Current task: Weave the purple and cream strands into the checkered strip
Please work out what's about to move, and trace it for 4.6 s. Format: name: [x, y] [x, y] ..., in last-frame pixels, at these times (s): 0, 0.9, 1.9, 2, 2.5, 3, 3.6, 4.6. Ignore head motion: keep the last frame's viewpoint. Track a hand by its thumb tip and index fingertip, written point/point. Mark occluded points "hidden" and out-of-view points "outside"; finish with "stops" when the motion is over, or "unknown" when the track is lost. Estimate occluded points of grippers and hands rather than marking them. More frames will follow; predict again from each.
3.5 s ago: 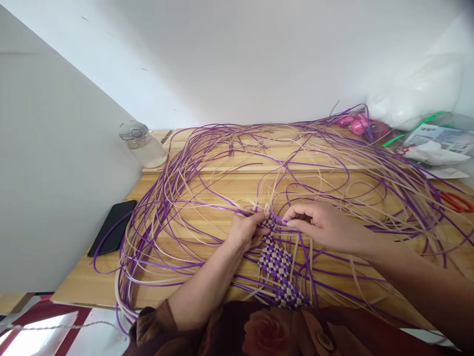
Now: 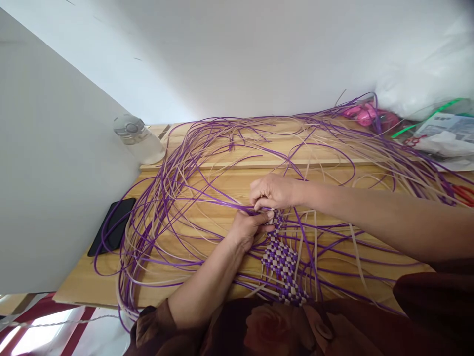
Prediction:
left hand: [278, 213]/[269, 208] [274, 209]/[271, 206] [276, 210]/[273, 210] [274, 209]/[272, 208] [269, 208]/[270, 209] [278, 210]/[270, 208] [280, 210]/[272, 209] [276, 206]/[265, 207]
right hand: [258, 206]/[258, 212] [279, 205]/[277, 208] [281, 209]/[279, 210] [284, 209]/[282, 211] [277, 210]/[278, 209] [279, 211]/[279, 210] [276, 211]/[277, 210] [274, 217]/[272, 217]

